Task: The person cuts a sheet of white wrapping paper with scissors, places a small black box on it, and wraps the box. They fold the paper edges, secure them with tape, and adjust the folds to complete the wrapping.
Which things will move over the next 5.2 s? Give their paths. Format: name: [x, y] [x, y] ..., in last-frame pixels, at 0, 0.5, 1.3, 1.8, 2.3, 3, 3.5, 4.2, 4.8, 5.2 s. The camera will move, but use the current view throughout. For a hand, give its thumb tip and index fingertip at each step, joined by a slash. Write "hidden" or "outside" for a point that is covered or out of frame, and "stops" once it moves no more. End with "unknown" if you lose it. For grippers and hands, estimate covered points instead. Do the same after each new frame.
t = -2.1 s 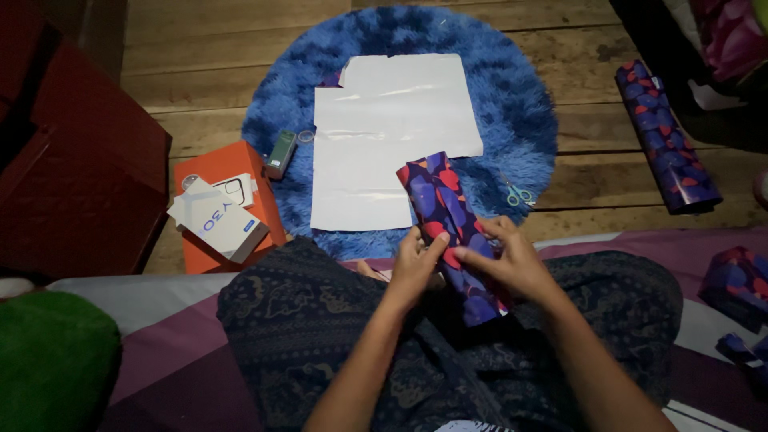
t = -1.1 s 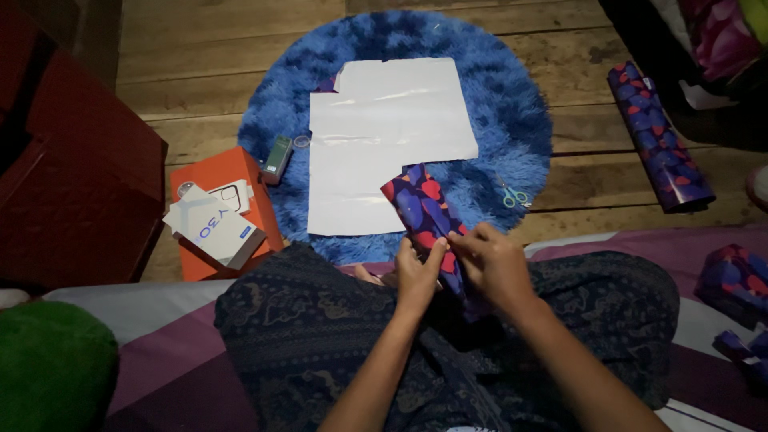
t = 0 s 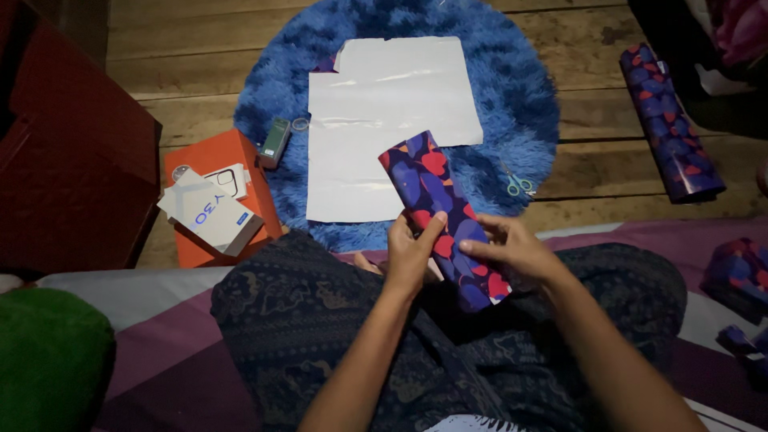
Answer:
box in purple heart-patterned wrapping paper: [444, 221] [451, 226] [462, 242] [456, 227] [432, 211] [425, 203] [416, 197] [362, 180] [387, 190] [400, 184]
small teal-handled scissors: [516, 181] [516, 181] [516, 181] [516, 181] [516, 181] [516, 181] [516, 181] [516, 181] [518, 183] [536, 193]
left hand: [441, 217]/[438, 215] [451, 222]/[447, 213] [419, 178]/[417, 176] [446, 232]/[445, 221] [441, 224]/[440, 223] [440, 221]/[441, 216] [429, 207]/[432, 214] [364, 178]/[365, 188] [380, 186]/[378, 196] [400, 180]/[400, 185]
right hand: [464, 249]/[455, 227] [464, 254]/[454, 223] [469, 265]/[455, 227] [464, 248]/[454, 214] [449, 235]/[461, 199] [447, 223]/[442, 210] [448, 248]/[434, 216] [480, 205]/[473, 176] [519, 192]/[529, 185] [527, 197]/[543, 199]

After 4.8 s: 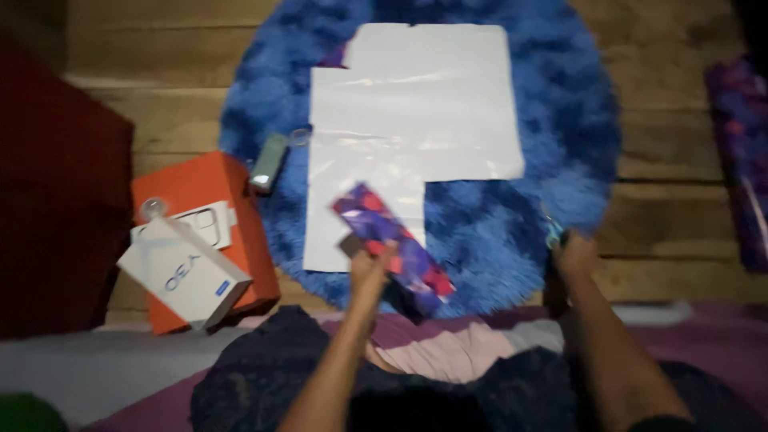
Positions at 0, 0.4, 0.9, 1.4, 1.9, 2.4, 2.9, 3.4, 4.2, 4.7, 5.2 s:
box in purple heart-patterned wrapping paper: [395, 250] [411, 251] [343, 223] [362, 229] [528, 323] [345, 231] [337, 214] [372, 201] [335, 195] [348, 189] [405, 231]
small teal-handled scissors: [552, 228] [570, 242] [537, 243] [492, 244] outside [644, 370] [416, 319] [257, 284] [342, 138] [410, 145] [520, 217]
small roll of white tape: [300, 137] [300, 137] [300, 137] [300, 137] [300, 137] [300, 137] [300, 137] [300, 137] [340, 140] [384, 153] [486, 215]
white Y30 phone box: [182, 272] [182, 272] [182, 272] [182, 272] [182, 272] [182, 272] [182, 272] [198, 269] [183, 278] stops
left hand: [387, 246]/[383, 254] [412, 249]/[412, 251] [331, 232]/[333, 234] [358, 224]/[360, 231] [515, 306]/[521, 313] [343, 234]/[349, 230] [322, 217]/[326, 226] [367, 200]/[372, 206] [317, 196]/[323, 195] [336, 184]/[343, 186] [411, 230]/[406, 223]
right hand: [552, 242]/[565, 234] [561, 249]/[580, 252] [399, 269]/[394, 254] [477, 246]/[480, 240] [672, 427]/[678, 417] [619, 374]/[620, 356] [383, 258]/[378, 254] [239, 300]/[260, 262] [354, 144]/[353, 132] [395, 158]/[403, 150] [495, 226]/[505, 220]

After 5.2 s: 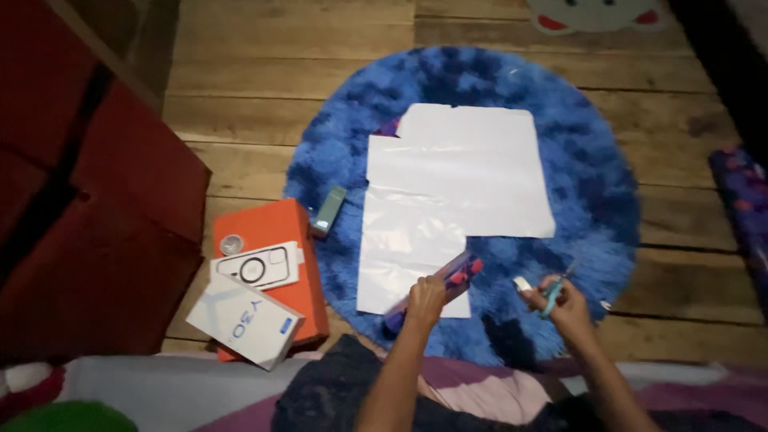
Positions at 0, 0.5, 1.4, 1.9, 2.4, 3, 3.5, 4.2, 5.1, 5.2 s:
box in purple heart-patterned wrapping paper: [434, 292] [442, 325] outside stops
small teal-handled scissors: [556, 289] [562, 317] outside outside outside outside outside outside [624, 408] [647, 413]
small roll of white tape: [523, 286] [533, 325] outside outside outside outside outside outside outside outside
left hand: [440, 291]/[434, 284] [473, 347]/[451, 320] outside outside outside outside outside outside outside outside
right hand: [529, 295]/[538, 289] [531, 321]/[542, 315] outside outside outside outside outside outside outside/[583, 419] outside/[599, 415]

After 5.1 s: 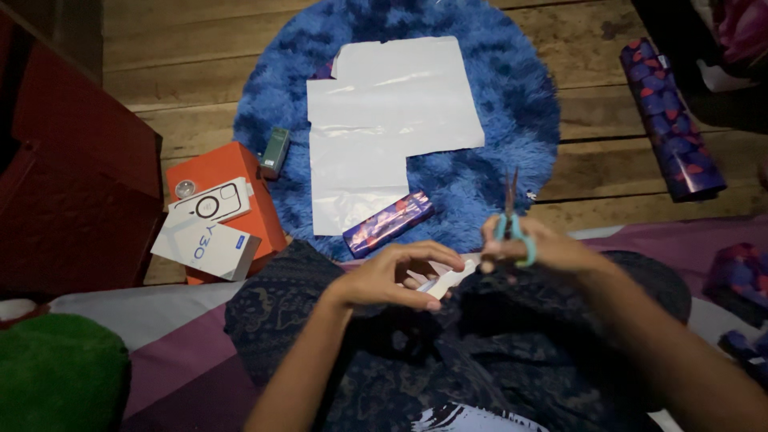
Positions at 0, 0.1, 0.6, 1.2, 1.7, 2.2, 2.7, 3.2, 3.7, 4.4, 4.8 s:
small teal-handled scissors: [510, 224] [525, 221] [544, 271] [533, 275] [524, 273] [517, 274] [520, 273] [515, 272] [517, 268] [549, 237] [500, 284]
small roll of white tape: [433, 289] [424, 286] [413, 294] [414, 296] [419, 296] [422, 294] [419, 293] [422, 293] [419, 292] [423, 270] [421, 253]
left hand: [437, 310]/[460, 269] [427, 308]/[450, 267] [411, 313]/[444, 271] [410, 315]/[449, 276] [414, 315]/[454, 274] [416, 313]/[455, 275] [414, 311]/[455, 271] [416, 312]/[456, 272] [416, 312]/[455, 267] [429, 293]/[437, 228] [434, 273]/[419, 205]
right hand: [488, 251]/[487, 245] [506, 246]/[498, 238] [557, 314]/[529, 292] [559, 318]/[519, 296] [546, 317]/[514, 293] [540, 316]/[532, 294] [550, 316]/[524, 293] [541, 314]/[518, 291] [537, 309]/[537, 294] [546, 280]/[531, 259] [488, 317]/[503, 303]

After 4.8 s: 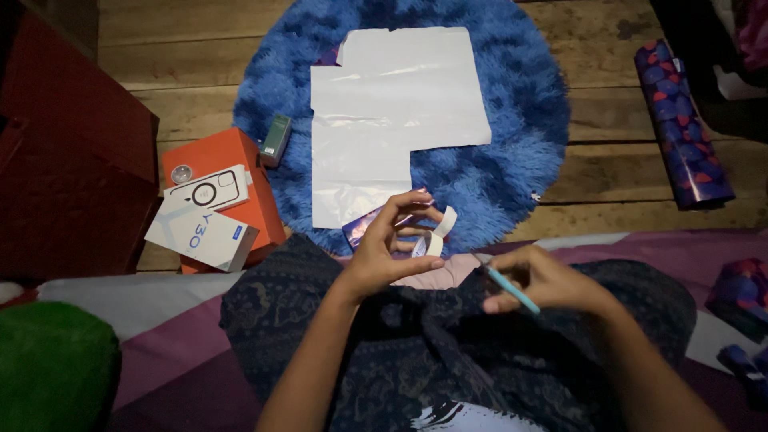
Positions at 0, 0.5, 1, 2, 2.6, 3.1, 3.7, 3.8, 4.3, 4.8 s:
small teal-handled scissors: [503, 281] [492, 268] [489, 267] [498, 241] [481, 225] stops
small roll of white tape: [428, 247] [424, 246] [423, 247] [425, 224] [455, 198] [474, 192] [470, 187] [463, 193] stops
small piece of white tape: hidden hidden hidden [432, 216] [460, 190] [478, 194] [523, 155] [519, 153] [505, 160] [494, 170]
left hand: [441, 268]/[428, 199] [434, 262]/[421, 193] [435, 264]/[423, 195] [431, 244]/[420, 191] [458, 222]/[441, 176] [476, 215]/[463, 175] [473, 206]/[458, 176] [470, 209]/[456, 181] [456, 219]/[443, 196] [395, 227]/[385, 197]
right hand: [492, 313]/[507, 300] [478, 300]/[490, 285] [477, 300]/[490, 283] [493, 236]/[509, 233] [479, 195]/[468, 197] [489, 191]/[484, 194] [531, 156]/[526, 157] [529, 153]/[524, 155] [511, 160]/[508, 162] [501, 170]/[496, 173]

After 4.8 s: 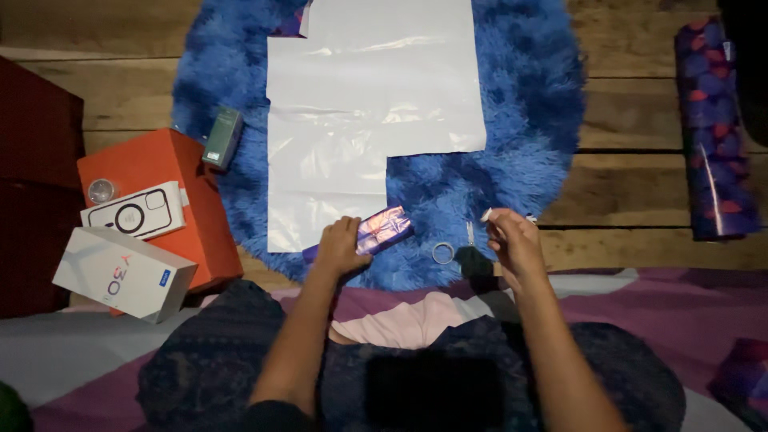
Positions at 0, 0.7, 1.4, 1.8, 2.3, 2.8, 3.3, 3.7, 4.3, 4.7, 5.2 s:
box in purple heart-patterned wrapping paper: [359, 239] [380, 215] [416, 281] [407, 302] [410, 296] [432, 293] [428, 311] [427, 315] [419, 317] [419, 306] [421, 320]
small piece of white tape: [487, 215] [485, 238] [480, 344] [455, 373] [414, 383] [475, 349] [458, 332] [460, 350] [437, 378] [418, 397] [469, 399]
left hand: [367, 256]/[357, 220] [374, 210]/[392, 195] [399, 279]/[418, 270] [402, 281]/[418, 268] [408, 271]/[419, 268] [419, 277]/[424, 257] [394, 285]/[409, 250] [415, 285]/[416, 259] [415, 285]/[416, 261] [417, 289]/[414, 262] [425, 301]/[417, 263]
right hand: [495, 215]/[489, 218] [491, 235]/[482, 236] [474, 347]/[473, 347] [450, 369]/[453, 369] [418, 392]/[428, 384] [470, 353]/[468, 354] [461, 331]/[461, 335] [464, 349]/[461, 347] [444, 375]/[445, 366] [424, 392]/[420, 338] [468, 400]/[457, 386]

